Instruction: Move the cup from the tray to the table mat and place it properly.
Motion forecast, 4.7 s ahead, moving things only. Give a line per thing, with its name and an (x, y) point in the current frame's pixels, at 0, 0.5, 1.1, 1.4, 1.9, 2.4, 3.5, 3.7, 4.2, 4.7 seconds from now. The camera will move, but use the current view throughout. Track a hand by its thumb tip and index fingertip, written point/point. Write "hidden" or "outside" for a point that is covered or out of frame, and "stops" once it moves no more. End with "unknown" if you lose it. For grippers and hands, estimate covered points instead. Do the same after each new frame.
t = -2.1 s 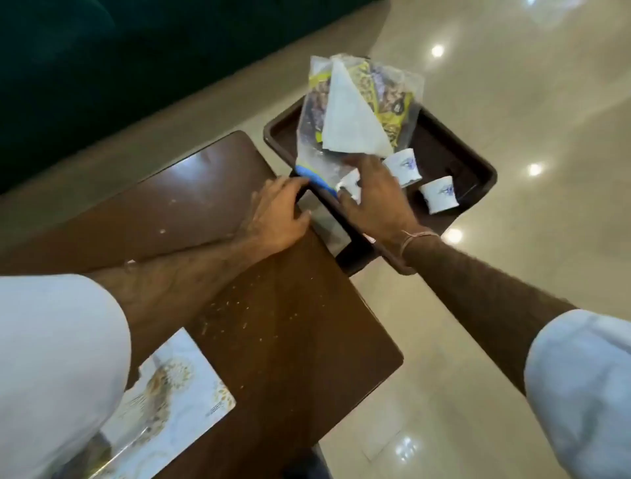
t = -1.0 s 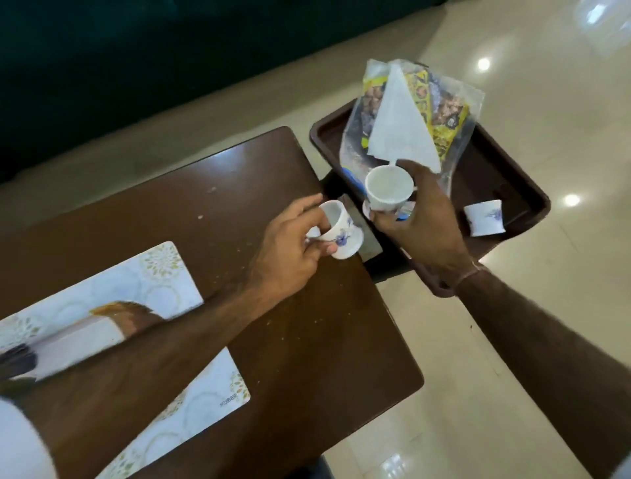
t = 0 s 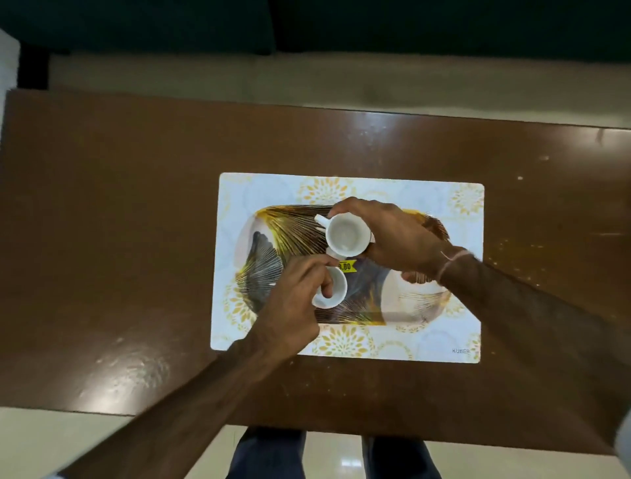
white cup with blue flower: (348, 235) (322, 241) stops
white cup with blue flower: outside outside outside outside outside outside (415, 289) (395, 296) (373, 292) (362, 290)
white cup with blue flower: outside outside outside outside outside outside (470, 238) (410, 238) (382, 237) (362, 246)
left hand: (309, 317)/(326, 296) (303, 305)/(305, 280) (444, 252)/(448, 225) (610, 247)/(620, 221) outside outside (449, 292)/(399, 264) (425, 299)/(378, 282) (394, 280)/(362, 288) (392, 297)/(355, 294)
right hand: (342, 254)/(332, 215) (332, 253)/(301, 223) (491, 223)/(489, 183) outside outside outside (434, 259)/(465, 212) (387, 260)/(412, 218) (362, 252)/(387, 217) (362, 238)/(381, 212)

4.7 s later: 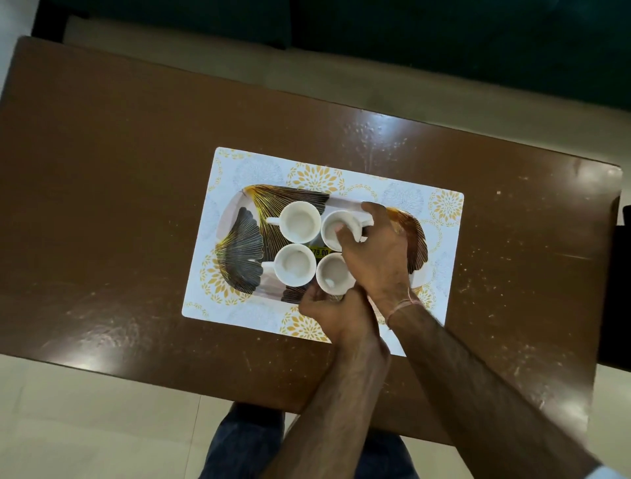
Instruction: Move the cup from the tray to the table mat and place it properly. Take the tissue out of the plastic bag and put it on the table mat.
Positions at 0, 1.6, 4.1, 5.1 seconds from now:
folded white tissue: outside outside outside (618, 357)
left hand: (362, 283)/(328, 277) outside outside (614, 299)/outside
right hand: (340, 222)/(363, 202) outside outside outside

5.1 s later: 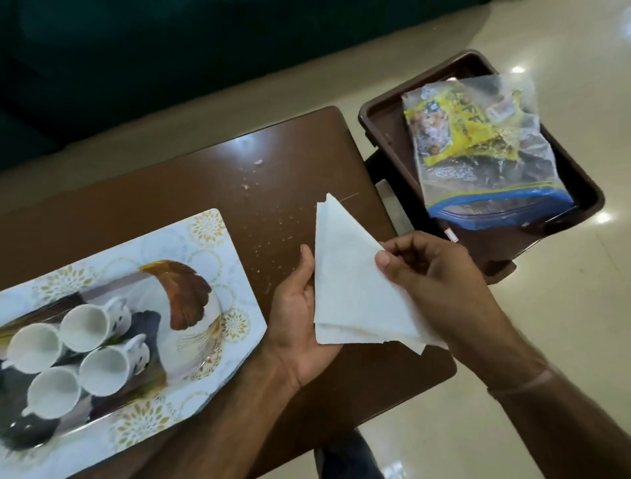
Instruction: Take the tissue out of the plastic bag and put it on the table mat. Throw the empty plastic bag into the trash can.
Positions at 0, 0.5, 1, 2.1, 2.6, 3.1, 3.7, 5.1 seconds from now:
folded white tissue: (360, 286) (301, 317) (255, 349) (190, 351) (189, 345) (184, 306) stops
left hand: (310, 247)/(360, 251) (289, 300)/(303, 263) (211, 346)/(208, 326) (127, 391)/(122, 369) (120, 395)/(109, 372) (235, 331)/(231, 306) (474, 215)/(460, 182) (464, 90)/(466, 80)
right hand: (375, 255)/(378, 258) (303, 289)/(301, 280) (236, 339)/(245, 314) (170, 376)/(178, 321) (165, 377)/(180, 316) (240, 309)/(251, 284) (505, 209)/(497, 216) unknown

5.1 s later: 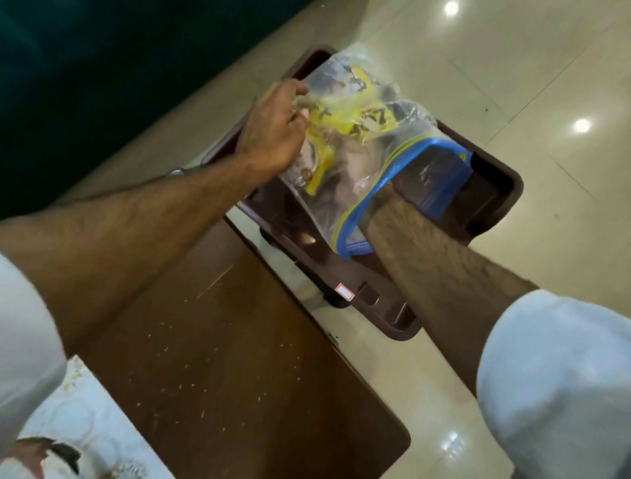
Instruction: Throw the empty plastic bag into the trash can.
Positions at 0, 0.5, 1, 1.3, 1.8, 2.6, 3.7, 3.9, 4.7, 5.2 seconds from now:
clear zip bag with blue seal: (370, 153) (350, 177) (340, 176) (277, 110) (270, 144) hidden hidden hidden hidden hidden
yellow soya chunks packet: hidden (384, 241) (459, 274) (381, 236) (364, 227) stops
yellow soya chunks packet: hidden (411, 187) (494, 218) (434, 189) (402, 216) stops
left hand: (301, 112)/(305, 95) (313, 160)/(308, 138) (300, 159)/(282, 141) (224, 134)/(234, 108) (169, 124)/(225, 95) unknown

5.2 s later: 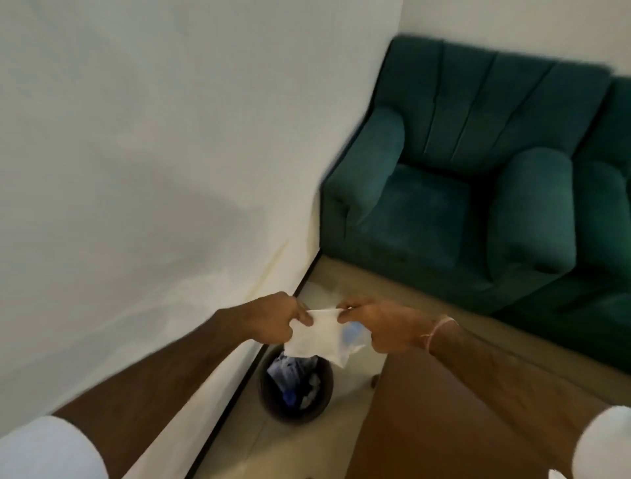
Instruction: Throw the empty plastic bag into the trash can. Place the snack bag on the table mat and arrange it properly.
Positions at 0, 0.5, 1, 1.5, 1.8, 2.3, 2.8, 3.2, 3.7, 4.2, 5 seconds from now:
clear zip bag with blue seal: (327, 336) (302, 387) (299, 394) (302, 393) (302, 393) (302, 393) hidden hidden hidden hidden hidden
left hand: (283, 330)/(309, 322) (289, 405)/(292, 389) outside/(307, 477) (289, 376)/(286, 360) (298, 324)/(294, 299) (393, 182)/(380, 132) unknown
right hand: (370, 338)/(340, 317) (314, 395)/(308, 376) (301, 399)/(305, 390) (300, 370)/(301, 354) (315, 318)/(315, 302) (452, 173)/(450, 140) unknown

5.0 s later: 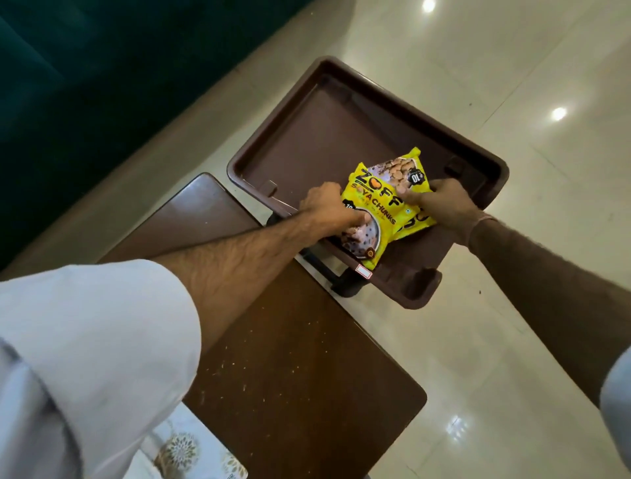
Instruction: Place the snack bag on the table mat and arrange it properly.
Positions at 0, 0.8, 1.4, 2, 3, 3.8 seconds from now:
yellow soya chunks packet: (369, 217) outside hidden hidden outside outside
yellow soya chunks packet: (406, 188) hidden hidden hidden outside outside
left hand: (369, 215)/(346, 205) outside unknown
right hand: (397, 191)/(408, 196) (163, 156)/(149, 133) unknown

